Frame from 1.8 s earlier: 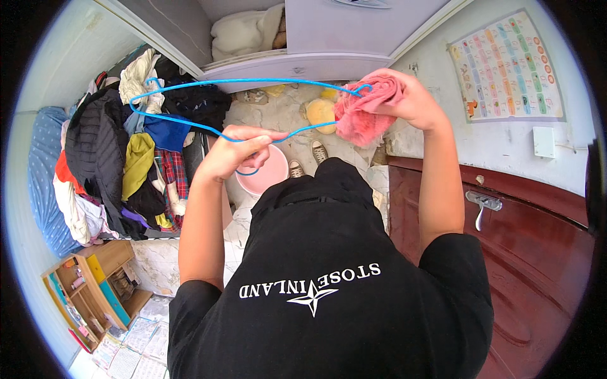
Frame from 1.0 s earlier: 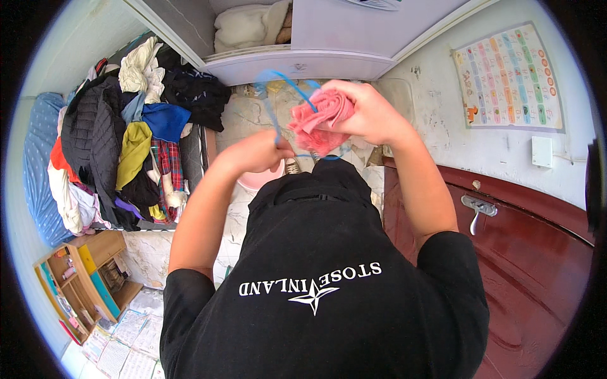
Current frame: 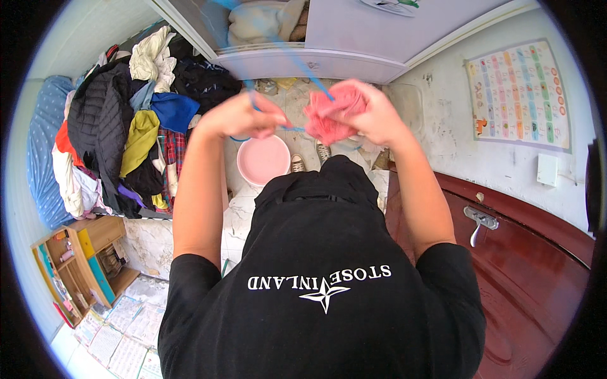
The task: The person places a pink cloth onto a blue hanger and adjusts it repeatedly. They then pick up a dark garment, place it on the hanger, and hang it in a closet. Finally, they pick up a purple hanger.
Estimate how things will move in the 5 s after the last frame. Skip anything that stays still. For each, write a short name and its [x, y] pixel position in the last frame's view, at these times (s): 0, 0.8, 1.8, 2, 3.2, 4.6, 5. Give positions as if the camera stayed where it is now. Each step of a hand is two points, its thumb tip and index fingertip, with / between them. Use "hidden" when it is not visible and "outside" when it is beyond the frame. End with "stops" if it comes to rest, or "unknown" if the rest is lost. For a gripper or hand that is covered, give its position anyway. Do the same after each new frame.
blue wire hanger: [275, 85] [319, 93] [316, 121] [310, 121] [312, 158] [328, 98] [324, 94]
pink cloth: [334, 116] [366, 75] [385, 79] [394, 88] [363, 155] [348, 99] [346, 96]
left hand: [281, 123]/[284, 128] [204, 69]/[261, 85] [301, 176]/[314, 163] [285, 173]/[301, 160] [275, 155]/[270, 172] [303, 134]/[303, 147] [301, 133]/[301, 139]
right hand: [333, 114]/[334, 90] [377, 67]/[371, 48] [398, 71]/[397, 57] [400, 80]/[401, 66] [366, 157]/[357, 141] [379, 88]/[357, 74] [378, 89]/[355, 73]

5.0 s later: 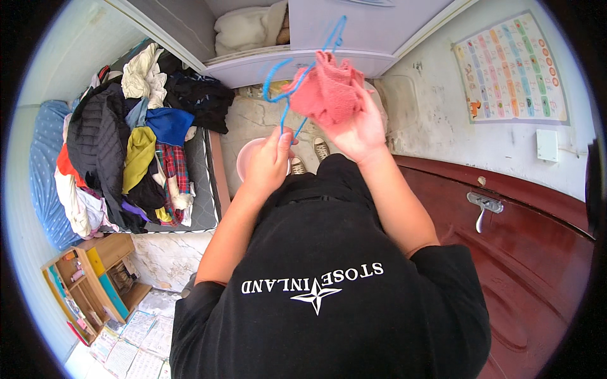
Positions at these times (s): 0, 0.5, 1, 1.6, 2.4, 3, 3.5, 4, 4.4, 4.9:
blue wire hanger: [306, 93] [316, 89] [332, 123] [322, 123] [317, 91] [309, 68] [278, 77] [274, 78] [285, 79] [258, 95]
pink cloth: [328, 92] [309, 95] [347, 66] [345, 39] [296, 129] [298, 116] [345, 113] [350, 112] [310, 119] [351, 117]
left hand: [289, 134]/[291, 140] [308, 159]/[314, 135] [298, 169]/[303, 127] [297, 169]/[297, 126] [309, 154]/[315, 143] [306, 124]/[303, 137] [264, 122]/[269, 133] [264, 127]/[269, 142] [285, 128]/[290, 144] [270, 149]/[275, 162]
right hand: [359, 81]/[334, 68] [320, 87]/[309, 75] [356, 55]/[342, 49] [348, 38]/[337, 33] [306, 125]/[297, 110] [310, 129]/[299, 110] [342, 123]/[346, 107] [350, 120]/[348, 105] [321, 124]/[316, 111] [364, 113]/[357, 102]

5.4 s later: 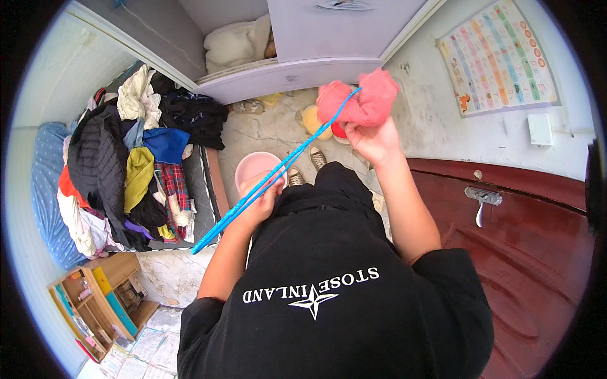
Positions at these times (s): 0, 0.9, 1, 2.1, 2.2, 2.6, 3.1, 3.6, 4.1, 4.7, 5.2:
blue wire hanger: [289, 159] [287, 160] [289, 158] [280, 127] [288, 133] [295, 169] [281, 171] [289, 132] [247, 114] [236, 116] [271, 88]
pink cloth: [358, 100] [343, 103] [342, 101] [280, 178] [287, 166] [339, 88] [334, 96] [270, 175] [300, 174] [348, 117] [294, 120]
left hand: [279, 176]/[280, 187] [294, 155]/[293, 166] [295, 151]/[295, 161] [280, 116]/[283, 126] [286, 127]/[286, 134] [294, 158]/[291, 163] [283, 155]/[277, 161] [295, 131]/[294, 139] [236, 122]/[228, 132] [234, 145]/[236, 147] [270, 131]/[267, 122]
right hand: [377, 97]/[355, 92] [364, 101]/[339, 86] [361, 100]/[336, 83] [300, 150]/[272, 155] [307, 140]/[277, 142] [353, 73]/[334, 73] [346, 80]/[326, 71] [278, 159]/[259, 154] [292, 160]/[284, 153] [362, 112]/[349, 98] [297, 117]/[292, 101]

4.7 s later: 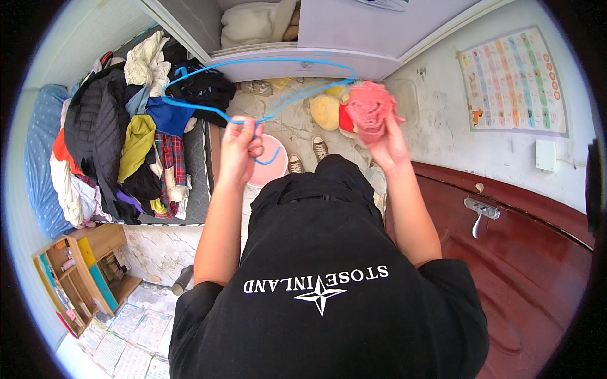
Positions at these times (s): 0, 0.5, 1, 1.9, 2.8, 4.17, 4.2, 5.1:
blue wire hanger: [256, 90] [302, 66] [301, 67] [278, 82] [265, 84] [300, 96] [303, 95] [297, 103]
pink cloth: [371, 110] [321, 103] [359, 85] [383, 89] [354, 123] [332, 74] [339, 72] [363, 63]
left hand: [250, 120]/[252, 123] [293, 111]/[290, 101] [295, 110]/[291, 103] [283, 110]/[291, 116] [265, 115]/[262, 122] [263, 108]/[248, 93] [258, 105]/[241, 85] [281, 161]/[293, 148]
right hand: [387, 107]/[374, 91] [325, 100]/[321, 83] [360, 77]/[356, 63] [385, 80]/[381, 67] [345, 131]/[341, 120] [338, 64]/[339, 50] [346, 63]/[346, 49] [366, 55]/[362, 39]

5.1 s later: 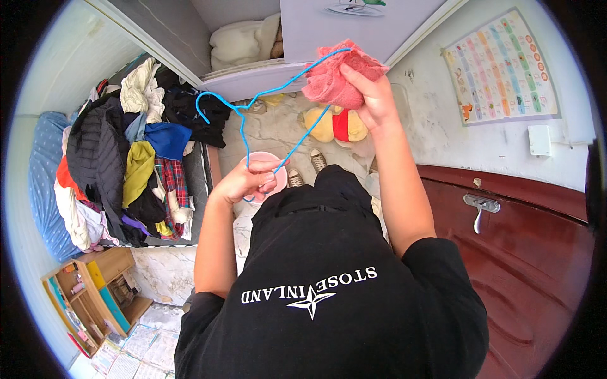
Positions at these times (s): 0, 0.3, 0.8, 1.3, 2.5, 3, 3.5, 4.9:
blue wire hanger: [283, 123] [270, 127] [306, 150] [303, 148] [272, 107] [277, 99] [297, 98] [262, 100]
pink cloth: [341, 78] [353, 99] [318, 137] [323, 123] [312, 88] [314, 99] [327, 97] [311, 104]
left hand: [275, 179]/[285, 165] [247, 177]/[260, 167] [260, 176]/[280, 170] [273, 178]/[288, 170] [321, 158]/[333, 144] [295, 158]/[296, 155] [284, 164]/[289, 166] [295, 150]/[299, 158]
right hand: [343, 69]/[338, 53] [348, 100]/[340, 82] [313, 144]/[306, 124] [318, 128]/[316, 105] [326, 70]/[314, 59] [324, 83]/[312, 80] [330, 96]/[324, 81] [314, 91]/[303, 83]

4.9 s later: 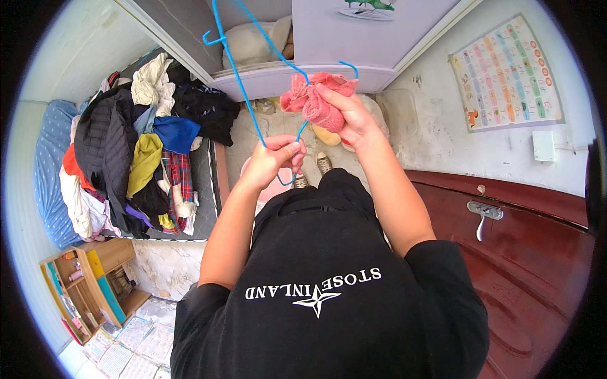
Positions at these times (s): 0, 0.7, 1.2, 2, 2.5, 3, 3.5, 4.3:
blue wire hanger: [270, 95] [318, 103] [260, 93] [283, 99] [315, 104] [278, 103] [234, 129] [254, 179]
pink cloth: [318, 100] [338, 100] [349, 94] [308, 107] [315, 106] [318, 88] [316, 102] [264, 169]
left hand: [300, 145]/[304, 153] [281, 161]/[279, 169] [288, 137]/[294, 141] [294, 145]/[296, 144] [287, 146]/[287, 147] [285, 156]/[284, 166] [261, 167]/[269, 171] [271, 203]/[270, 193]
right hand: [321, 88]/[311, 80] [346, 109]/[342, 93] [371, 84]/[351, 77] [314, 85]/[294, 84] [318, 81]/[309, 86] [321, 87]/[314, 75] [326, 92]/[313, 87] [258, 171]/[258, 174]

